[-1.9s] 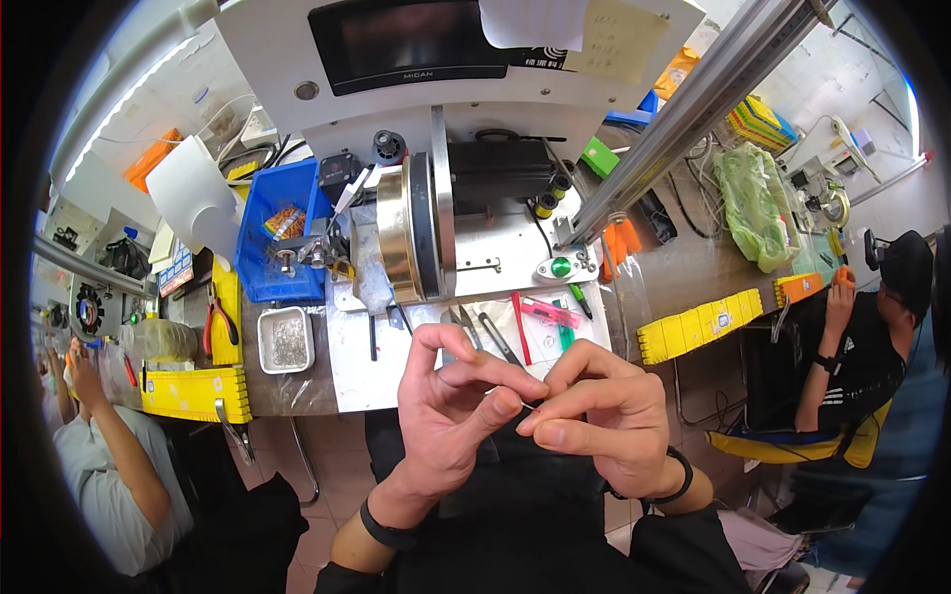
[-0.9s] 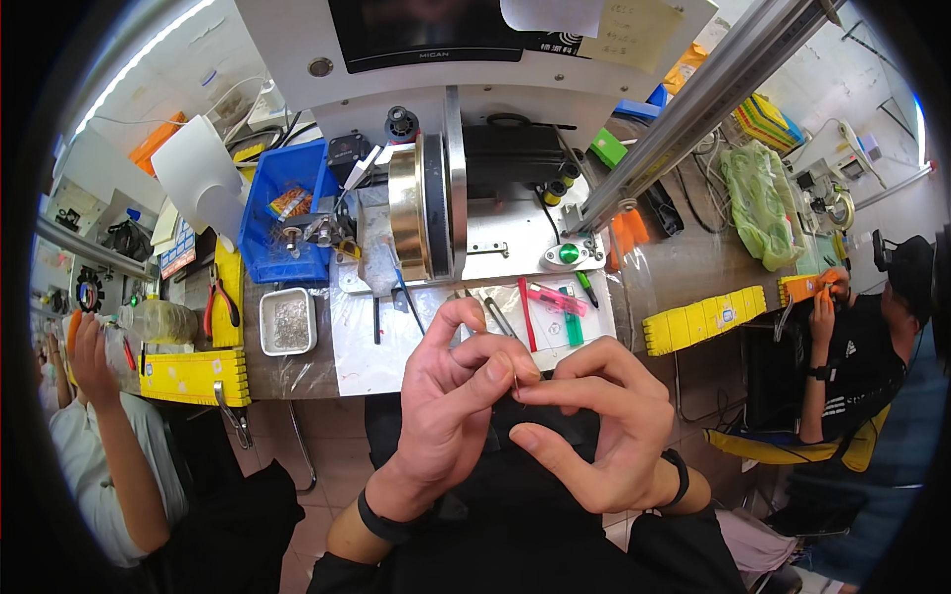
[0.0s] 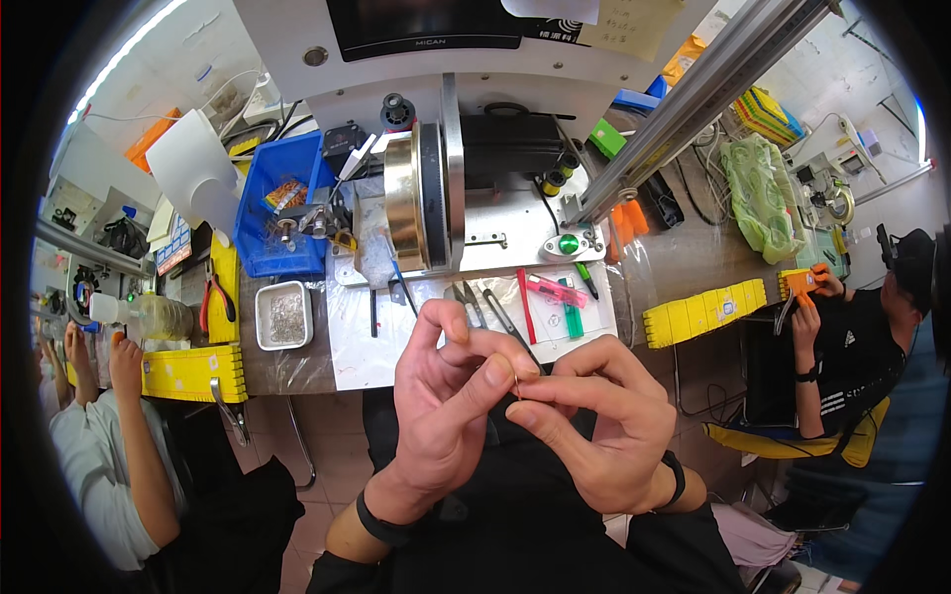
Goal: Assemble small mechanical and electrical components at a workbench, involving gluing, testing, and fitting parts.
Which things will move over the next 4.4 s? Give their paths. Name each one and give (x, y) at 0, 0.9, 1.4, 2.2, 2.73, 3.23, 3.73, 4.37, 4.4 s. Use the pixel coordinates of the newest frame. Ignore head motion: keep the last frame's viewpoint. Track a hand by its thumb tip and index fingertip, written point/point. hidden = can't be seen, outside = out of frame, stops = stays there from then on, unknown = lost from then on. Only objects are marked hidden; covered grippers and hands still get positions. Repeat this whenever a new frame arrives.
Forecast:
small thin metal piece: (516, 388) (823, 338) (908, 305) hidden hidden (678, 436) (671, 422) (702, 424) (707, 422)
left hand: (496, 367)/(457, 334) (537, 322)/(547, 262) (660, 378)/(691, 319) (651, 392)/(707, 305) (595, 374)/(598, 343) (638, 411)/(649, 406) (626, 390)/(626, 377) (630, 409)/(630, 387) (630, 408)/(629, 386)
right hand: (511, 418)/(523, 380) (645, 352)/(641, 330) (904, 318)/(897, 287) unknown

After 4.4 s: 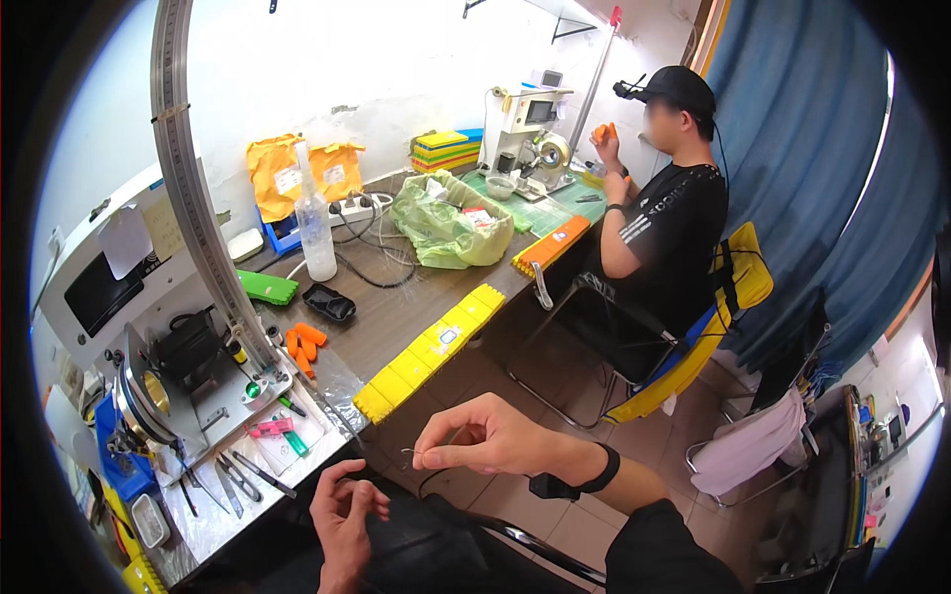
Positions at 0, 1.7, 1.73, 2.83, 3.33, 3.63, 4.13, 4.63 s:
small thin metal piece: (407, 451) (389, 485) (389, 488) (383, 539) (374, 522) (375, 514) (375, 550) (366, 546)
left hand: (373, 483)/(366, 466) (365, 505)/(360, 490) (368, 506)/(364, 489) (360, 523)/(381, 520) (352, 513)/(375, 511) (334, 515)/(338, 503) (365, 520)/(365, 514) (365, 518)/(363, 511)
right hand: (429, 459)/(420, 455) (411, 503)/(402, 493) (409, 508)/(401, 497) (400, 557)/(389, 545) (392, 541)/(378, 528) (394, 536)/(384, 528) (399, 559)/(391, 555) (388, 557)/(379, 554)

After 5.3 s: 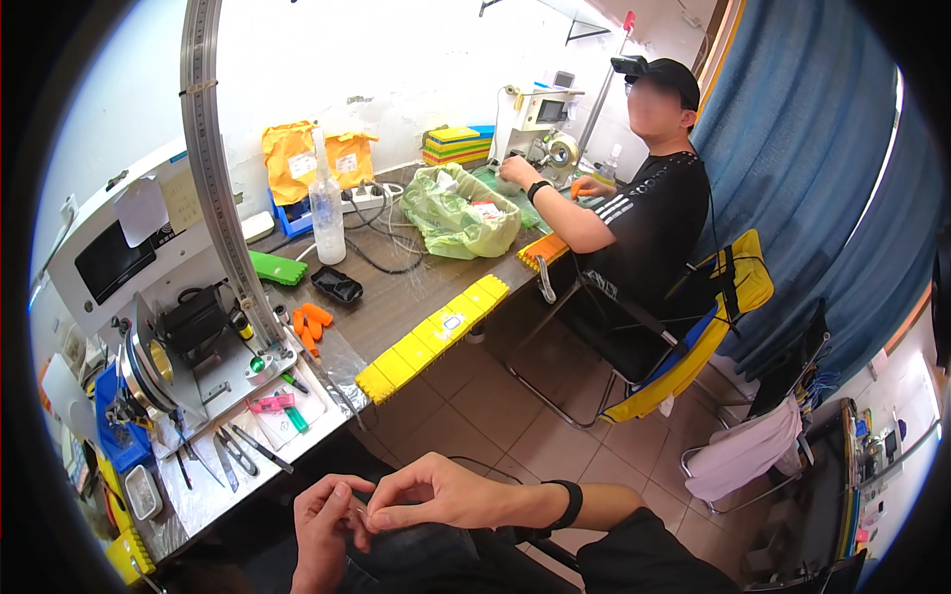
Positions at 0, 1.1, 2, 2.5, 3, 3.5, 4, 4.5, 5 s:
small thin metal piece: (364, 515) (376, 484) (368, 489) (363, 492) (360, 505) (359, 505) (360, 516) stops
left hand: (345, 485)/(367, 489) (354, 504)/(365, 496) (358, 495)/(364, 477) (349, 514)/(348, 503) (351, 516)/(348, 499) (352, 510)/(347, 490) (351, 517)/(358, 498) (346, 514)/(358, 506) (350, 521)/(361, 510)
right hand: (382, 523)/(372, 522) (394, 497)/(383, 491) (415, 504)/(406, 499) (379, 509)/(366, 499) (376, 518)/(364, 508) (373, 518)/(366, 509) (376, 529)/(368, 520) (375, 529)/(365, 519) (374, 534)/(366, 527)

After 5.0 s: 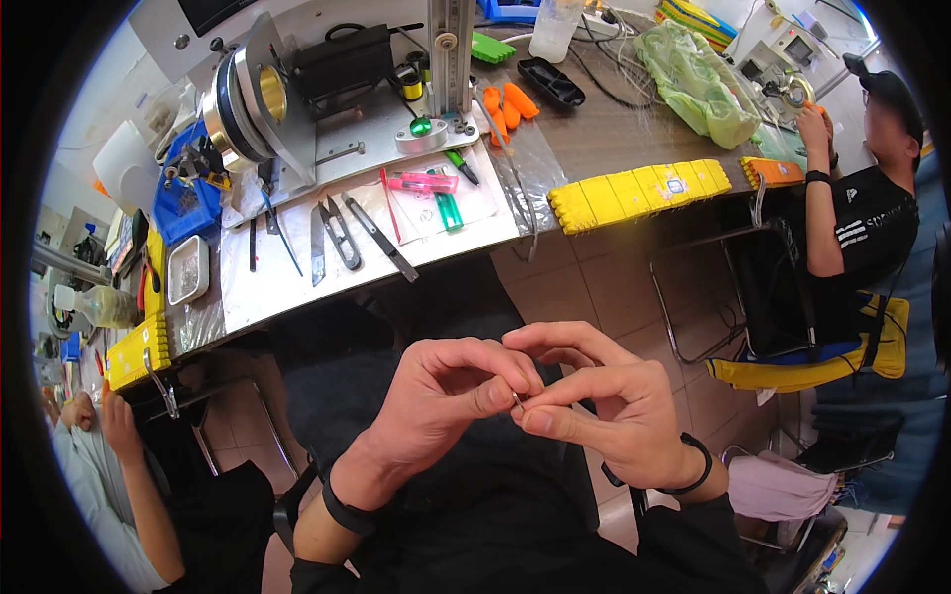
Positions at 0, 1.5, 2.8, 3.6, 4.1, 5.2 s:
small thin metal piece: (519, 401) (497, 355) (596, 255) (589, 237) (587, 234) hidden
left hand: (502, 394)/(522, 382) (489, 343)/(495, 338) (572, 215)/(582, 202) (585, 220)/(588, 214) stops
right hand: (529, 426)/(520, 410) (525, 371)/(510, 362) (606, 267)/(600, 265) (597, 242)/(591, 236) (594, 241)/(590, 237) (588, 262)/(584, 263)

